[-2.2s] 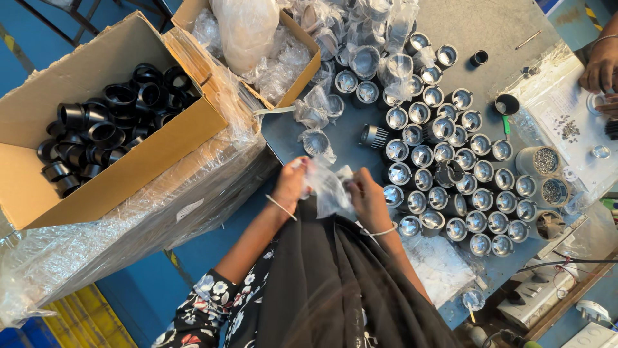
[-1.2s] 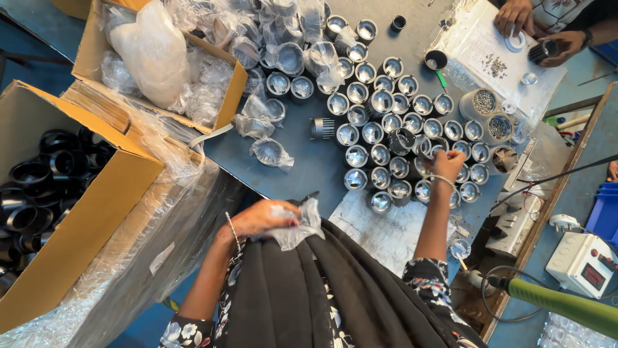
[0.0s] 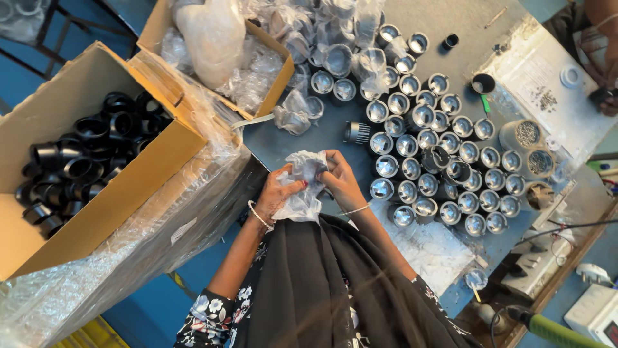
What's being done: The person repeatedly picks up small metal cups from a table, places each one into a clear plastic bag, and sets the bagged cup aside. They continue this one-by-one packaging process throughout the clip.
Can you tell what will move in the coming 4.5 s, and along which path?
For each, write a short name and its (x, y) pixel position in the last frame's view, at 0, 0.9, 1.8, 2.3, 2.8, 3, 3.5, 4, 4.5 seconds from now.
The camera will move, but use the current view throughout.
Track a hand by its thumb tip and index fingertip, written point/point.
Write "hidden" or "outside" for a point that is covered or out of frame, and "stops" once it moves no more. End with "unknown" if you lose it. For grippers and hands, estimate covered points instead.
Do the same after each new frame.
bunch of clear plastic bags: (297, 201) (301, 209) (262, 155) (229, 157) (241, 200) (263, 191) (282, 176) (273, 194) (293, 171)
black ring cup: (311, 170) (354, 202) (437, 181) stops
small black cylinder cup: (450, 42) (450, 42) (450, 42) (450, 42) (449, 45) (441, 53) (295, 106) hidden hidden
black ring cup: (291, 116) (291, 116) (291, 116) (291, 116) (291, 116) (291, 116) (291, 116) (308, 117) (322, 118)
left hand: (304, 185)/(306, 172) (315, 185)/(317, 187) (252, 148)/(254, 141) (218, 157)/(214, 147) (227, 193)/(223, 186) (250, 188)/(247, 180) (271, 170)/(270, 167) (262, 183)/(258, 171) (292, 150)/(292, 144)
right hand: (319, 177)/(319, 161) (357, 213)/(354, 205) (415, 179)/(419, 179) (434, 136)/(447, 133) (419, 60)/(427, 57) (430, 53)/(433, 50) (318, 123)/(317, 99) (233, 87)/(227, 71) (322, 130)/(333, 122)

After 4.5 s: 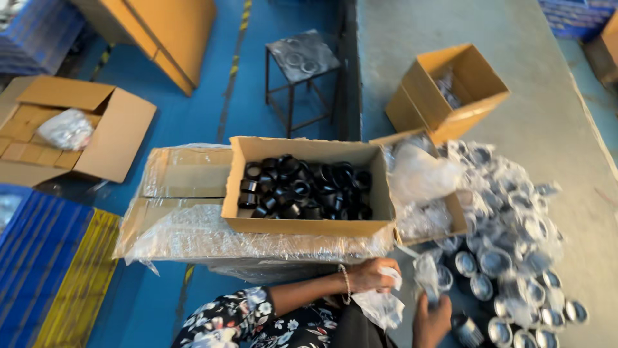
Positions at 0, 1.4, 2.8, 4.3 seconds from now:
bunch of clear plastic bags: (380, 302) (380, 343) (344, 310) (328, 318)
black ring cup: (428, 280) (421, 341) outside outside
left hand: (395, 287)/(396, 281) (410, 324)/(407, 329) (345, 289)/(348, 284) (351, 279)/(349, 284)
right hand: (422, 289)/(435, 293) (438, 338)/(438, 337) (440, 332)/(453, 312) (408, 272)/(416, 266)

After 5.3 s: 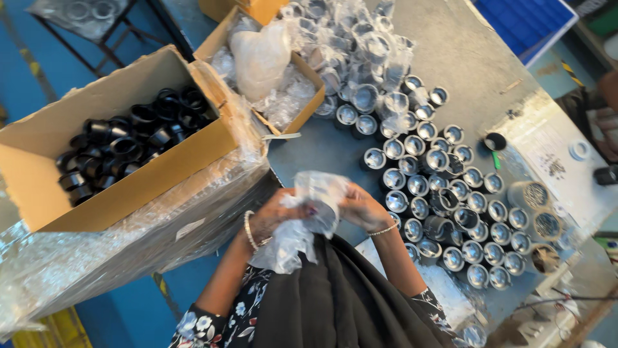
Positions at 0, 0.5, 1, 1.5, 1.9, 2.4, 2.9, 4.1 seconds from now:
bunch of clear plastic bags: (285, 244) (300, 225) (299, 229) (279, 195) (271, 207) (252, 226) (300, 222) (300, 249)
black ring cup: (323, 208) (323, 194) (344, 204) (423, 202) (473, 191) (467, 186) stops
black ring cup: (396, 123) (396, 123) (396, 123) (396, 123) (396, 123) (394, 103) (324, 180) (332, 216)
left hand: (303, 213)/(311, 202) (310, 191)/(298, 192) (320, 198)/(320, 188) (275, 177)/(278, 171) (262, 188)/(261, 178) (250, 198)/(254, 180) (313, 186)/(314, 175) (318, 209)/(331, 197)
right hand: (341, 202)/(327, 183) (325, 202)/(319, 196) (331, 215)/(329, 195) (429, 202)/(419, 197) (457, 186)/(464, 191) (386, 113)/(394, 102) (344, 193)/(331, 174) (367, 228)/(337, 200)

